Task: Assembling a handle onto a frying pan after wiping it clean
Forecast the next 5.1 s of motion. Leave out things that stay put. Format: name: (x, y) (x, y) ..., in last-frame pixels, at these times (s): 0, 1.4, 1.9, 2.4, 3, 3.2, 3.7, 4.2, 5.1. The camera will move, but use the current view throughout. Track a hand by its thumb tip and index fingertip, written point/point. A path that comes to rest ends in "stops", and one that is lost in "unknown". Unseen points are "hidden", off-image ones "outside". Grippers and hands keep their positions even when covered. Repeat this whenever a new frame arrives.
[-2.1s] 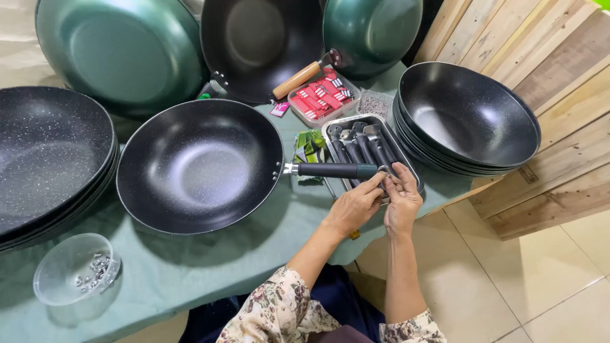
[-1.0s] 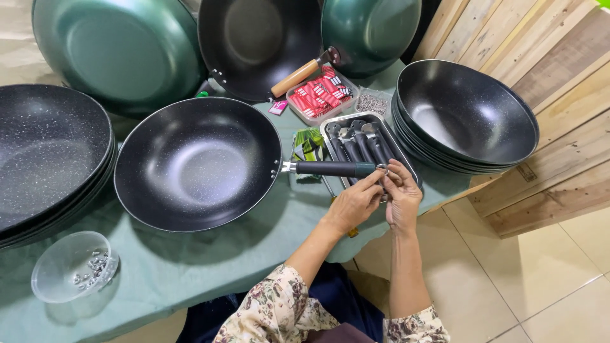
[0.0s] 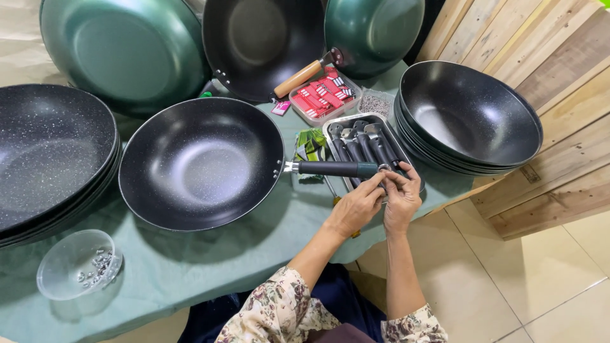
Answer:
left hand: (382, 194)/(381, 192) (375, 178)/(383, 173) (379, 172)/(389, 152) (379, 174)/(389, 165) (380, 170)/(376, 170) (380, 172)/(377, 172) (377, 176)/(374, 175) stops
right hand: (387, 177)/(388, 173) (385, 177)/(392, 163) (381, 175)/(402, 159) (384, 174)/(405, 161) (381, 174)/(403, 162) (381, 175)/(399, 162) (382, 177)/(393, 164) (380, 178)/(392, 165) (378, 177)/(378, 174)

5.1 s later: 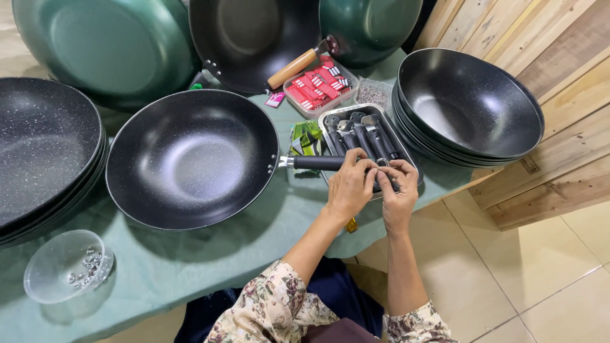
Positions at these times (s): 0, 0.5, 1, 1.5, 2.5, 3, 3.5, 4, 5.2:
left hand: (374, 172)/(373, 171) (377, 171)/(375, 169) (377, 170)/(374, 169) (376, 171)/(374, 171) (375, 172)/(370, 172) (378, 169)/(372, 170) (379, 170)/(373, 171) (380, 169)/(376, 170) (291, 188)/(295, 190)
right hand: (378, 172)/(379, 168) (381, 171)/(380, 170) (380, 171)/(379, 169) (379, 171)/(380, 170) (380, 169)/(385, 166) (382, 168)/(386, 166) (383, 167)/(385, 165) (383, 167)/(384, 166) (314, 188)/(314, 180)

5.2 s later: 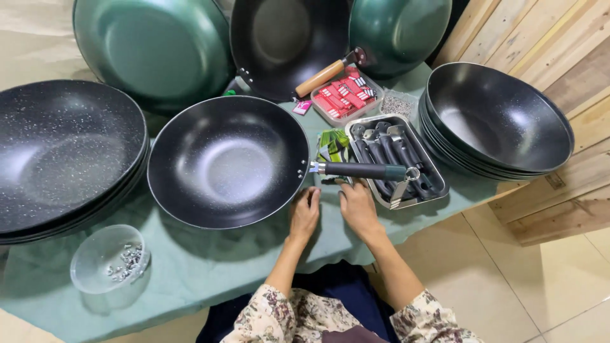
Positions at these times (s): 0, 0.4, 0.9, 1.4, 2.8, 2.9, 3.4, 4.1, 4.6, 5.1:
green patterned cloth: (333, 150) (333, 150) (333, 150) (327, 145) (366, 170) (379, 172) (344, 158) (365, 161) (330, 173) (374, 174)
left hand: (317, 192)/(319, 193) (318, 195)/(322, 194) (319, 196)/(321, 194) (316, 193)/(321, 192) (319, 196)/(327, 177) (319, 196)/(327, 177) (319, 196)/(326, 177) (316, 195)/(319, 171) stops
right hand: (338, 193)/(338, 184) (355, 201)/(355, 198) (344, 179)/(345, 169) (322, 161)/(325, 145) (358, 185)/(353, 157) (373, 185)/(370, 159) (351, 171)/(338, 158) (366, 186)/(360, 153) (323, 181)/(317, 155) (366, 190)/(360, 160)

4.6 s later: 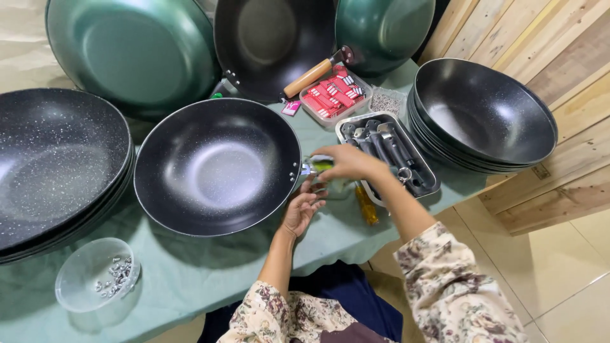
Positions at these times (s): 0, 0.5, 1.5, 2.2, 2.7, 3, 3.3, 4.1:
green patterned cloth: (327, 173) (372, 172) (310, 158) (336, 163) (376, 169) (341, 177) (329, 178) (318, 160)
left hand: (314, 196)/(316, 173) (314, 197)/(316, 173) (314, 195)/(318, 178) (313, 198)/(314, 173) (311, 198)/(313, 175) (311, 198)/(313, 179) (310, 197)/(313, 185) (294, 207)/(307, 195)
right hand: (321, 181)/(313, 156) (364, 188)/(356, 158) (319, 184)/(302, 158) (343, 186)/(330, 157) (369, 182)/(370, 160) (330, 184)/(338, 170) (320, 191)/(325, 166) (325, 187)/(312, 169)

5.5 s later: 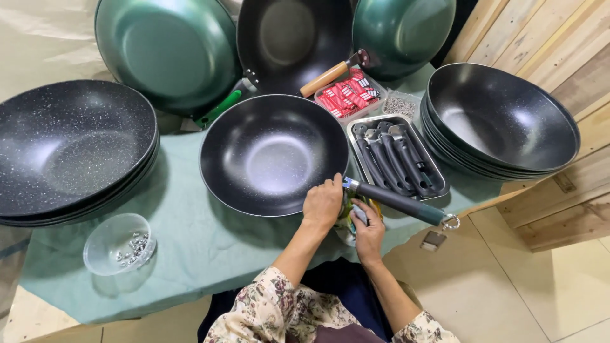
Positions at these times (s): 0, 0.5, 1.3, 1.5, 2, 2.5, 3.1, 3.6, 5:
green wok with black interior and black-green handle: (276, 156) (318, 153) (254, 123) (252, 119) (260, 119) (267, 112) (270, 120) (264, 124) (257, 118)
green patterned cloth: (353, 218) (373, 192) (325, 171) (329, 176) (339, 164) (194, 132) (233, 22) (246, 21) (307, 46)
left hand: (332, 187)/(335, 174) (363, 182)/(365, 163) (208, 137)/(220, 150) (190, 142)/(213, 158) (190, 146)/(214, 161) (205, 155)/(224, 159) (194, 139)/(212, 156) (178, 142)/(195, 155) (175, 149)/(197, 160)
right hand: (352, 215)/(352, 202) (370, 183)/(368, 180) (334, 169)/(336, 153) (337, 174)/(340, 159) (348, 164)/(351, 148) (176, 176)/(173, 143) (216, 36)/(234, 41) (244, 37)/(248, 25) (309, 66)/(306, 51)

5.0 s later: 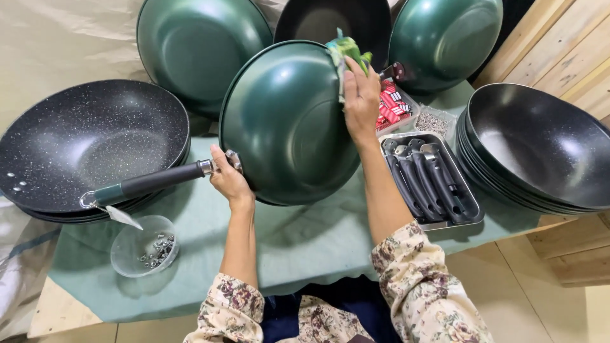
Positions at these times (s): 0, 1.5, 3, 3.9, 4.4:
green patterned cloth: (347, 55) (268, 149) (365, 148) (358, 61) (349, 109)
right hand: (347, 76)/(346, 60) (258, 176)/(257, 165) (359, 159)/(365, 150) (346, 72)/(351, 61) (330, 133)/(340, 114)

